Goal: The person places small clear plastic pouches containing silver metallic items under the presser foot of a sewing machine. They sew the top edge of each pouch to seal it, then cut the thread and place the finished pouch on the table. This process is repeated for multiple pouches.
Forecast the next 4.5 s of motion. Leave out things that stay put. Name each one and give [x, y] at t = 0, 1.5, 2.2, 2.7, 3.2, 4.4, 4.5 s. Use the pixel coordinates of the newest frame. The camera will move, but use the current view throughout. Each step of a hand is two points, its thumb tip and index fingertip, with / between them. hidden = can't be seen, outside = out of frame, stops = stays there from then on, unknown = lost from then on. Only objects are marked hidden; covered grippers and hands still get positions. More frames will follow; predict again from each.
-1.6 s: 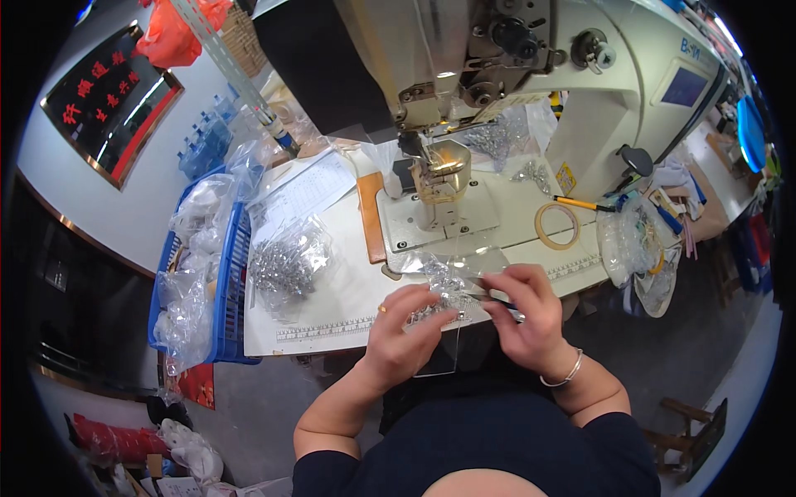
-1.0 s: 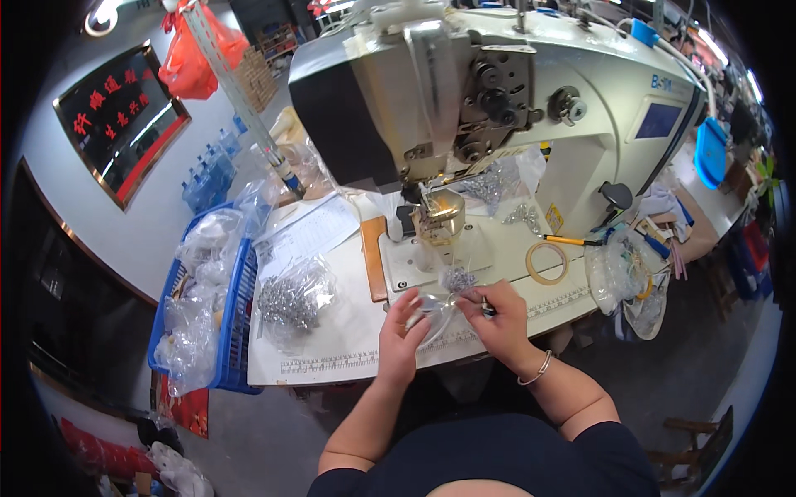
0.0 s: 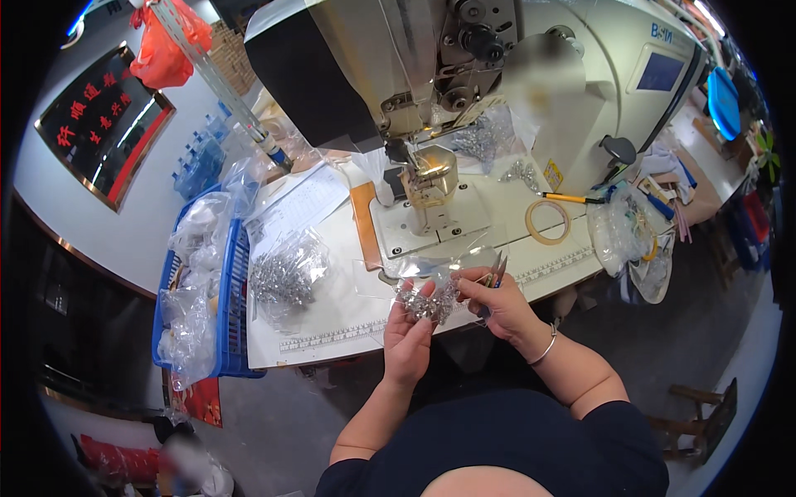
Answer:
clear plastic piece with silver rhinestones: [429, 299] [434, 300] [434, 302] [439, 302] [436, 305] [450, 236] [447, 224]
thread snips: [494, 281] [441, 267] [441, 273] [449, 281] hidden [498, 206] [494, 191]
left hand: [425, 318]/[412, 281] [405, 295]/[420, 271] [418, 303]/[419, 275] [436, 311]/[423, 275] [424, 308]/[427, 294] [434, 236]/[431, 211] [437, 223]/[426, 199]
right hand: [463, 282]/[456, 279] [428, 288]/[433, 273] [429, 291]/[440, 274] [440, 309]/[445, 292] [448, 289]/[446, 285] [467, 218]/[476, 214] [465, 206]/[473, 206]

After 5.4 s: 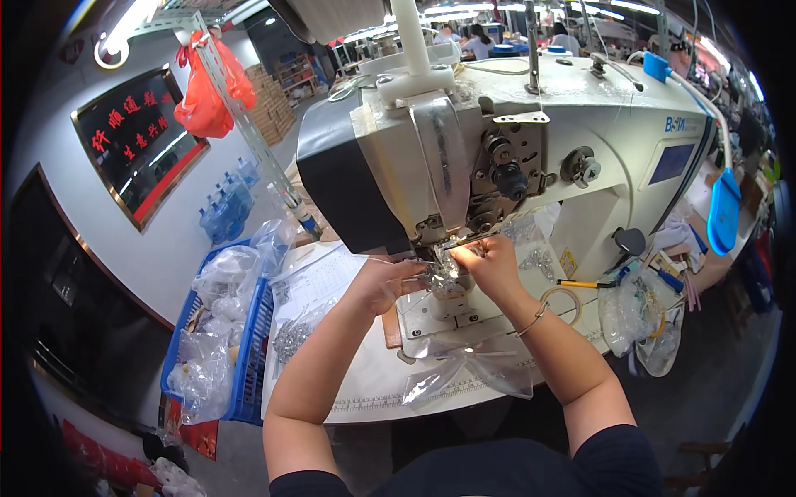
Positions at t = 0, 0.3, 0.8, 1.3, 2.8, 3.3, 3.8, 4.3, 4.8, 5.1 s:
clear plastic piece with silver rhinestones: [440, 272] [442, 291] [452, 349] [445, 284] [461, 338] [461, 341] [461, 349] [430, 364] [445, 397] [454, 392]
thread snips: [479, 248] [487, 278] [502, 338] [485, 266] [499, 327] [498, 325] [505, 328] [478, 355] [485, 377] [489, 361]
left hand: [420, 263]/[422, 249] [424, 289]/[426, 275] [440, 357]/[439, 333] [432, 287]/[427, 275] [457, 344]/[456, 325] [453, 344]/[452, 331] [429, 348]/[438, 333] [423, 379]/[419, 345] [381, 415]/[433, 366] [428, 402]/[441, 370]
right hand: [457, 250]/[458, 255] [461, 279]/[469, 282] [469, 338]/[478, 335] [461, 271]/[471, 275] [472, 335]/[478, 331] [474, 323]/[477, 315] [479, 327]/[482, 322] [448, 362]/[440, 332] [462, 396]/[473, 386] [467, 374]/[475, 368]

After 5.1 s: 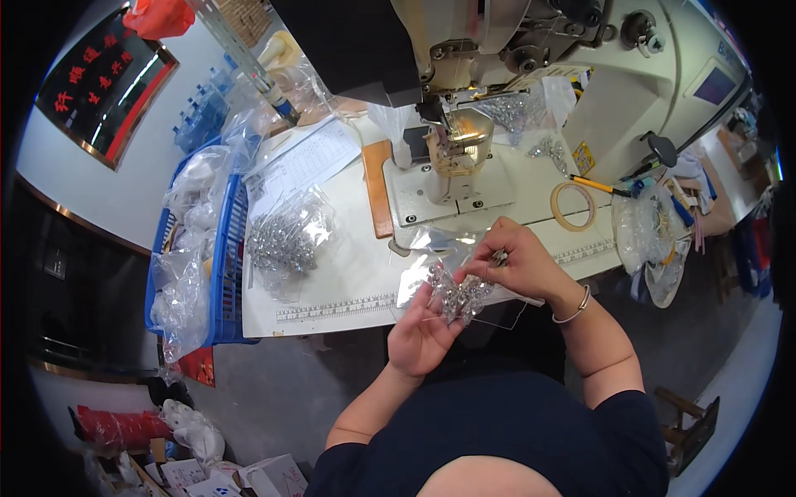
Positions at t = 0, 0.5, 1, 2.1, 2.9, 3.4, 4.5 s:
clear plastic piece with silver rhinestones: [458, 293] [462, 290] [466, 286] [463, 284] [454, 277] [453, 278] [458, 289]
thread snips: [499, 257] [484, 253] [486, 247] [491, 254] [483, 252] [488, 253] hidden
left hand: [428, 306]/[440, 266] [414, 276]/[452, 257] [417, 266]/[459, 248] [422, 287]/[453, 252] [451, 282]/[448, 264] [448, 278]/[444, 260] [457, 296]/[477, 261]
right hand: [473, 272]/[482, 265] [462, 277]/[450, 254] [463, 275]/[472, 262] [463, 266]/[470, 251] [453, 278]/[455, 228] [453, 271]/[468, 253] [469, 276]/[476, 265]

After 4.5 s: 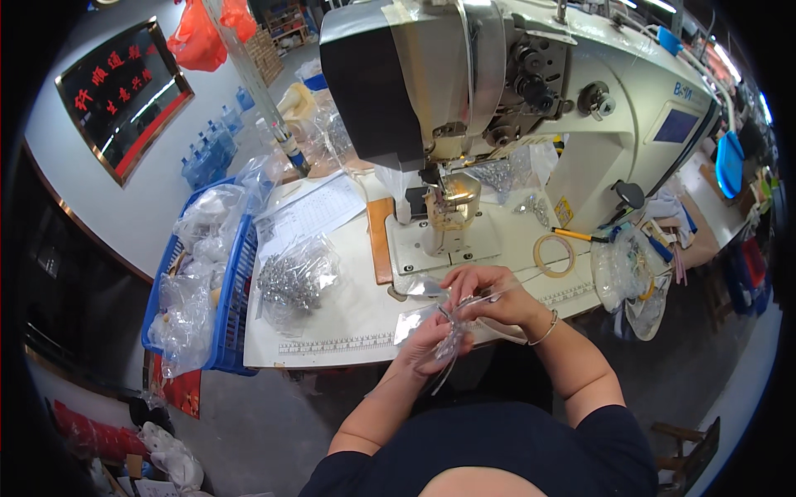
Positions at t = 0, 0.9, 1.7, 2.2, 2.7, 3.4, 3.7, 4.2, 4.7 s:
clear plastic piece with silver rhinestones: [448, 326] [438, 207] [438, 206] [441, 204] [441, 208] [435, 268] [433, 272] [432, 272] [432, 306]
thread snips: hidden [487, 186] [479, 181] [478, 179] [484, 188] [516, 264] [519, 275] [467, 264] [541, 278]
left hand: [448, 331]/[466, 303] [429, 211]/[426, 199] [421, 197]/[418, 191] [419, 194]/[412, 188] [424, 206]/[419, 188] [425, 270]/[418, 256] [427, 277]/[416, 263] [424, 278]/[414, 264] [424, 329]/[437, 325]
right hand: [458, 313]/[464, 304] [454, 195]/[466, 200] [452, 185]/[455, 194] [449, 181]/[464, 193] [458, 192]/[464, 193] [511, 242]/[507, 242] [507, 260]/[511, 238] [461, 269]/[461, 257] [531, 283]/[537, 262]

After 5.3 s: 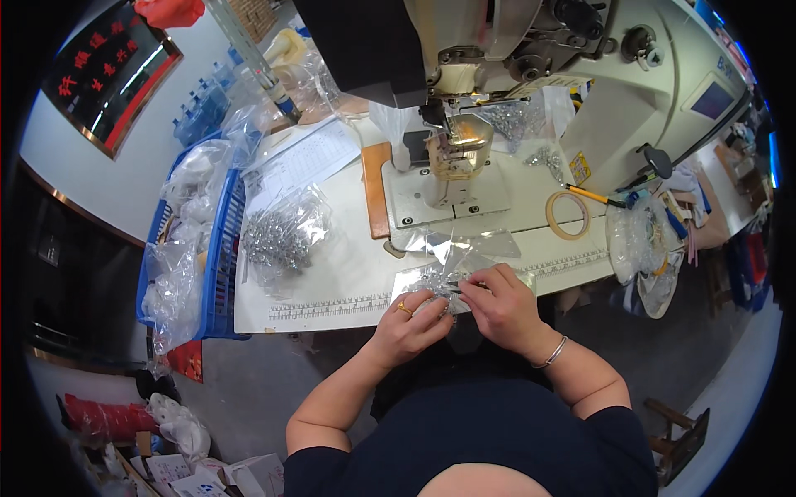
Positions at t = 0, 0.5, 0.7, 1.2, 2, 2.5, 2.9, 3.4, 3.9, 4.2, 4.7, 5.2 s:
clear plastic piece with silver rhinestones: [437, 292] [439, 291] [440, 291] [435, 282] [457, 277] [451, 264] [443, 262] [445, 263] [448, 261] [445, 267] [444, 276] [449, 277]
thread snips: [465, 287] [462, 290] [465, 290] [509, 268] [489, 258] [492, 261] [498, 268] [502, 263] [505, 264] [506, 268] [466, 274] [474, 269]
left hand: [435, 318]/[450, 315] [437, 317]/[453, 317] [434, 317]/[452, 317] [421, 305]/[417, 297] [435, 316]/[418, 287] [422, 275]/[406, 241] [422, 275]/[406, 245] [403, 270]/[412, 243] [430, 278]/[414, 246] [420, 281]/[409, 249] [419, 273]/[420, 250] [434, 278]/[433, 251]
right hand: [470, 299]/[466, 287] [471, 302]/[468, 291] [472, 301]/[467, 290] [497, 278]/[506, 253] [464, 268]/[451, 246] [478, 272]/[464, 245] [468, 270]/[474, 252] [477, 260]/[479, 245] [479, 260]/[483, 246] [478, 265]/[483, 246] [446, 281]/[451, 265] [446, 283]/[453, 249]

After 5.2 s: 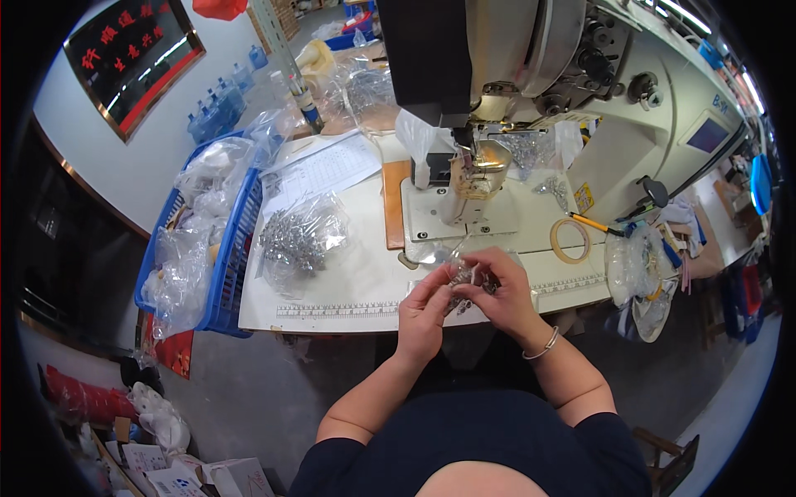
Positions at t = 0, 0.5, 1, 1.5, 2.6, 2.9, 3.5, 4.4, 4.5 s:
clear plastic piece with silver rhinestones: [460, 288] [455, 291] [453, 294] [458, 292] [436, 286] [432, 290] [427, 291] [418, 295] [420, 291]
thread snips: [485, 282] [539, 291] [513, 296] [516, 295] [502, 275] [458, 335] hidden hidden hidden
left hand: [446, 289]/[447, 264] [433, 296]/[420, 260] [434, 304]/[412, 267] [421, 301]/[419, 267] [427, 309]/[431, 287] [430, 303]/[430, 290] [420, 279]/[420, 274] [421, 298]/[429, 279] [419, 296]/[428, 277]
right hand: [458, 293]/[467, 262] [520, 288]/[522, 272] [483, 296]/[481, 280] [491, 291]/[488, 278] [488, 287]/[498, 256] [452, 342]/[452, 310] [457, 308]/[460, 286] [438, 295]/[444, 288] [437, 295]/[446, 289]

